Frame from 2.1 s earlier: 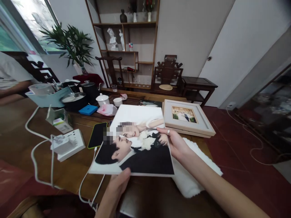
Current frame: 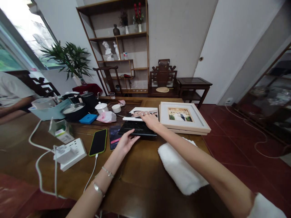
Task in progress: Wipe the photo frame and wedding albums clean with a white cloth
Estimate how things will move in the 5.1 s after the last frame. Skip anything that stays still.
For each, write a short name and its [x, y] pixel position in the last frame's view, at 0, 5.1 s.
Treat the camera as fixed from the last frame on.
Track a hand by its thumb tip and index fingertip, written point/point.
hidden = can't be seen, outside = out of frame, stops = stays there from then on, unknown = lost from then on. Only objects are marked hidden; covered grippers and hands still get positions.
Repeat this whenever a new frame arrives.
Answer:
black wedding album with bride in gown: [139, 128] [160, 161]
white fluffy cloth: [183, 165] [252, 178]
left hand: [135, 131]/[134, 128] [140, 150]/[136, 146]
right hand: [146, 118]/[139, 114] [260, 168]/[256, 162]

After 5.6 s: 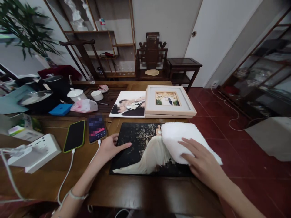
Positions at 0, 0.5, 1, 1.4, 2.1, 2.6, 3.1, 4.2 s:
black wedding album with bride in gown: [150, 148] [150, 147] [149, 146] [152, 148] [152, 148] [150, 159] [152, 157] [152, 160]
white fluffy cloth: [187, 142] [185, 140] [186, 140] [186, 140] [186, 142] [187, 155] [180, 139] [179, 138]
left hand: [131, 144]/[126, 137] [130, 142]/[122, 134] [131, 143]/[123, 135] [136, 155]/[132, 138] [136, 157]/[133, 139] [130, 166]/[128, 149] [124, 162]/[126, 144] [126, 162]/[126, 145]
right hand: [194, 159]/[182, 159] [187, 161]/[180, 161] [185, 158]/[177, 156] [184, 156]/[175, 152] [184, 157]/[175, 151] [185, 174]/[174, 168] [182, 153]/[176, 148] [174, 150]/[167, 145]

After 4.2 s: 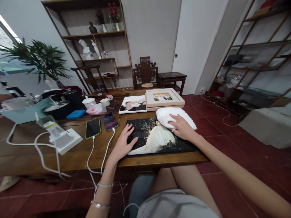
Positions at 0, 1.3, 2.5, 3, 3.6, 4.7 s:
white fluffy cloth: [175, 118] [174, 124] [179, 135] [171, 116] [180, 136] [171, 119]
right hand: [173, 128]/[167, 126] [175, 134]/[167, 131] [180, 151]/[169, 149] [167, 123]/[163, 123] [184, 151]/[173, 147] [168, 127]/[163, 125]

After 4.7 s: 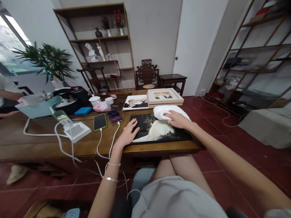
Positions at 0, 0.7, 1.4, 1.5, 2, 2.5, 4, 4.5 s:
white fluffy cloth: [170, 113] [171, 122] [162, 127] [162, 117] [161, 135] [155, 119] [179, 127] [178, 119]
right hand: [167, 120]/[163, 119] [172, 132]/[165, 133] [161, 139]/[152, 136] [159, 125]/[154, 123] [159, 153]/[149, 150] [150, 129]/[144, 127] [179, 137]/[173, 137] [175, 126]/[170, 126]

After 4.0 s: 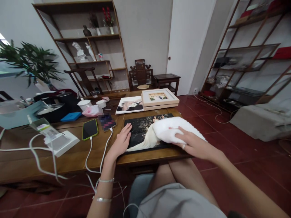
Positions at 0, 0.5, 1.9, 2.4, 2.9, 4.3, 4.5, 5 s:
white fluffy cloth: [176, 131] [176, 122] [166, 129] [167, 134] [157, 116] [167, 125] [163, 118] [160, 132]
right hand: [177, 143]/[171, 143] [172, 130]/[167, 130] [169, 140]/[162, 143] [166, 150]/[157, 149] [149, 121]/[148, 122] [163, 133]/[157, 131] [153, 124]/[151, 124] [158, 145]/[150, 143]

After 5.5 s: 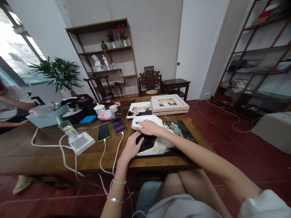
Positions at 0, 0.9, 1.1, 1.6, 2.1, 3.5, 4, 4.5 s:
white fluffy cloth: [147, 122] [184, 147] [178, 129] [187, 144] [179, 121] [187, 150] [179, 126] [174, 134]
right hand: [138, 128]/[137, 128] [189, 165]/[181, 164] [175, 137]/[171, 136] [188, 162]/[180, 160] [174, 127]/[172, 127] [193, 169]/[183, 167] [172, 132]/[169, 133] [169, 145]/[160, 140]

